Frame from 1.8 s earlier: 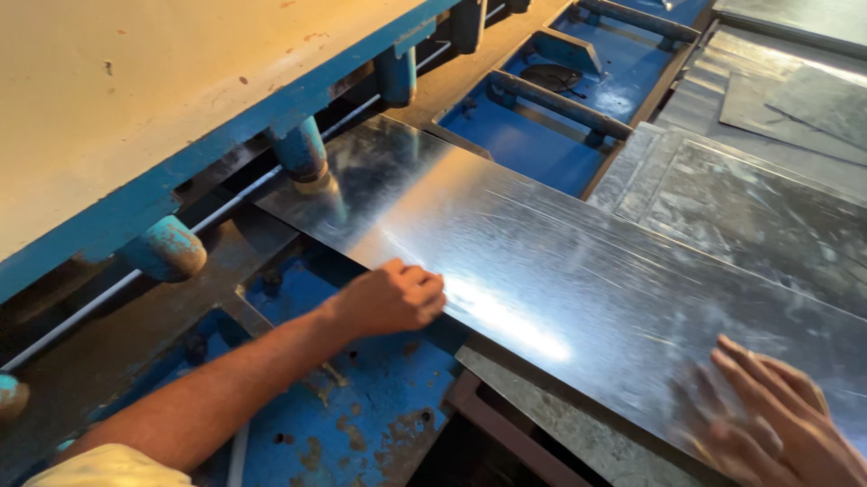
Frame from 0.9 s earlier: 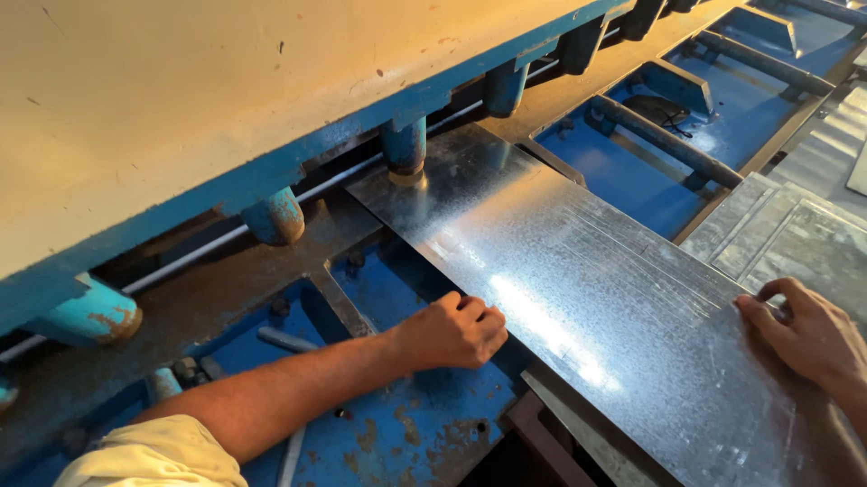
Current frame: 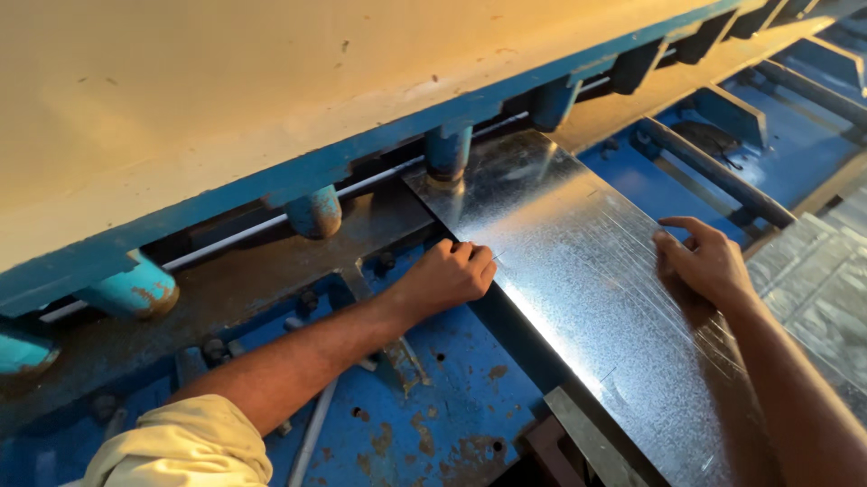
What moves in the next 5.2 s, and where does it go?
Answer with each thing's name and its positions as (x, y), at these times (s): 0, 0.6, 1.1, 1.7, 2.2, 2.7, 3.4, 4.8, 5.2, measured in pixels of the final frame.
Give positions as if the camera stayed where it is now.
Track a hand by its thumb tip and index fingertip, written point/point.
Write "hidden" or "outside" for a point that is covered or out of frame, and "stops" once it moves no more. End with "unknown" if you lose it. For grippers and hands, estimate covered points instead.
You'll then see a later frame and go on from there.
long shiny galvanized metal sheet: (610, 298) (585, 290) (575, 280) (577, 286) (580, 284) (577, 282) (580, 280) (572, 285) (572, 284)
left hand: (475, 265)/(471, 264) (447, 238)/(448, 218) (443, 233)/(441, 214) stops
right hand: (655, 236)/(664, 220) (623, 226)/(633, 216) stops

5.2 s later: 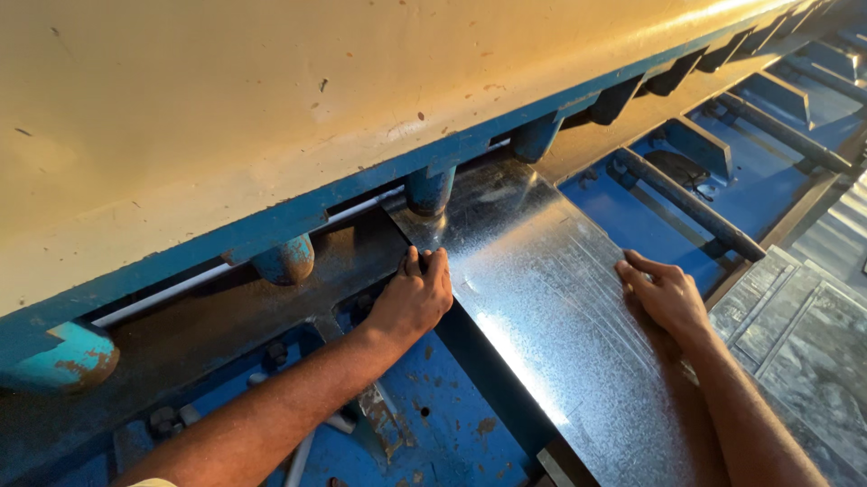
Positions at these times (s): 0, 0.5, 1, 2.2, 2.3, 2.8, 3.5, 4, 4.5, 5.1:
long shiny galvanized metal sheet: (568, 325) (566, 324) (566, 321) (567, 325) (568, 321) (568, 315) (553, 302) (548, 296) (551, 302) (551, 306)

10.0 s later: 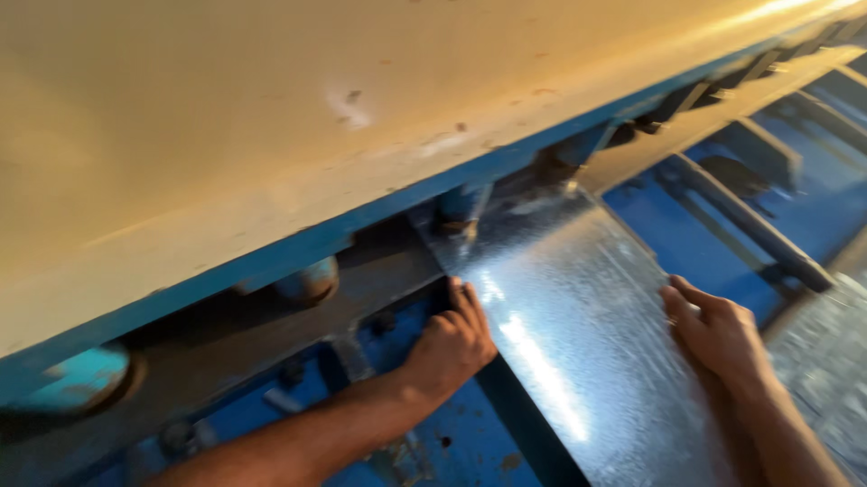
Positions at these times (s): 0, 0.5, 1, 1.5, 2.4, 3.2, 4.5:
long shiny galvanized metal sheet: (592, 342) (596, 341) (598, 346) (597, 348) (617, 359) (601, 350) (603, 366)
left hand: (457, 309)/(465, 283) (459, 306)/(468, 282) (452, 307)/(465, 283) (509, 357)/(521, 335) (485, 320)/(489, 316) (447, 285)/(455, 260) (445, 283)/(454, 255)
right hand: (667, 293)/(675, 276) (676, 293)/(687, 279) (670, 293)/(674, 278) (644, 269)/(693, 257) (717, 336)/(715, 320) (634, 263)/(640, 242) (633, 258)/(634, 248)

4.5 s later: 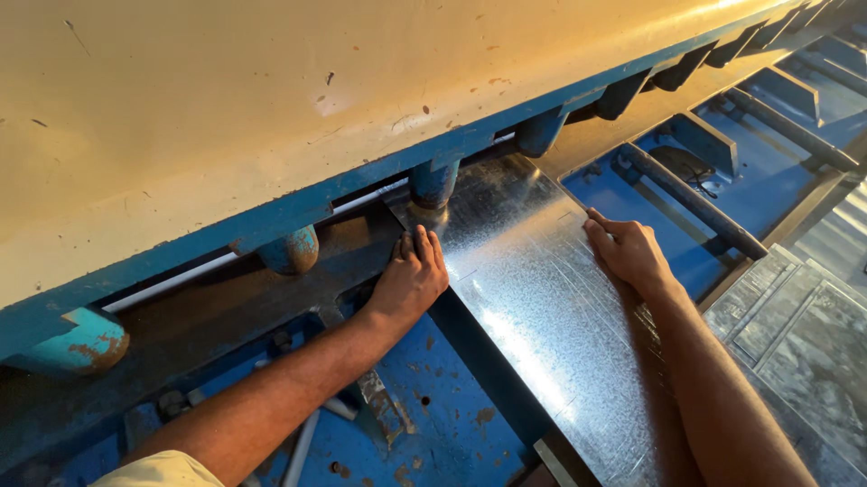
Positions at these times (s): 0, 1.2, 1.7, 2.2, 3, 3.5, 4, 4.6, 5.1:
long shiny galvanized metal sheet: (566, 321) (569, 315) (565, 311) (564, 314) (560, 308) (559, 304) (560, 305) (566, 314) (564, 314)

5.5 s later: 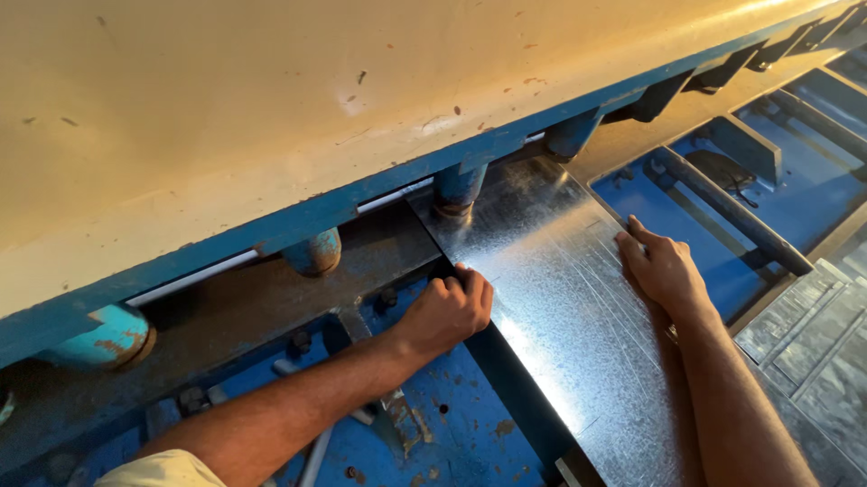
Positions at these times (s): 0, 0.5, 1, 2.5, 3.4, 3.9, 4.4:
left hand: (461, 281)/(462, 272) (452, 295)/(468, 270) (455, 293)/(470, 270) (448, 266)/(446, 261) (436, 247)/(439, 223) stops
right hand: (622, 236)/(632, 219) (623, 235)/(630, 220) (625, 234)/(631, 222) (623, 256)/(647, 222) (612, 235)/(616, 219) stops

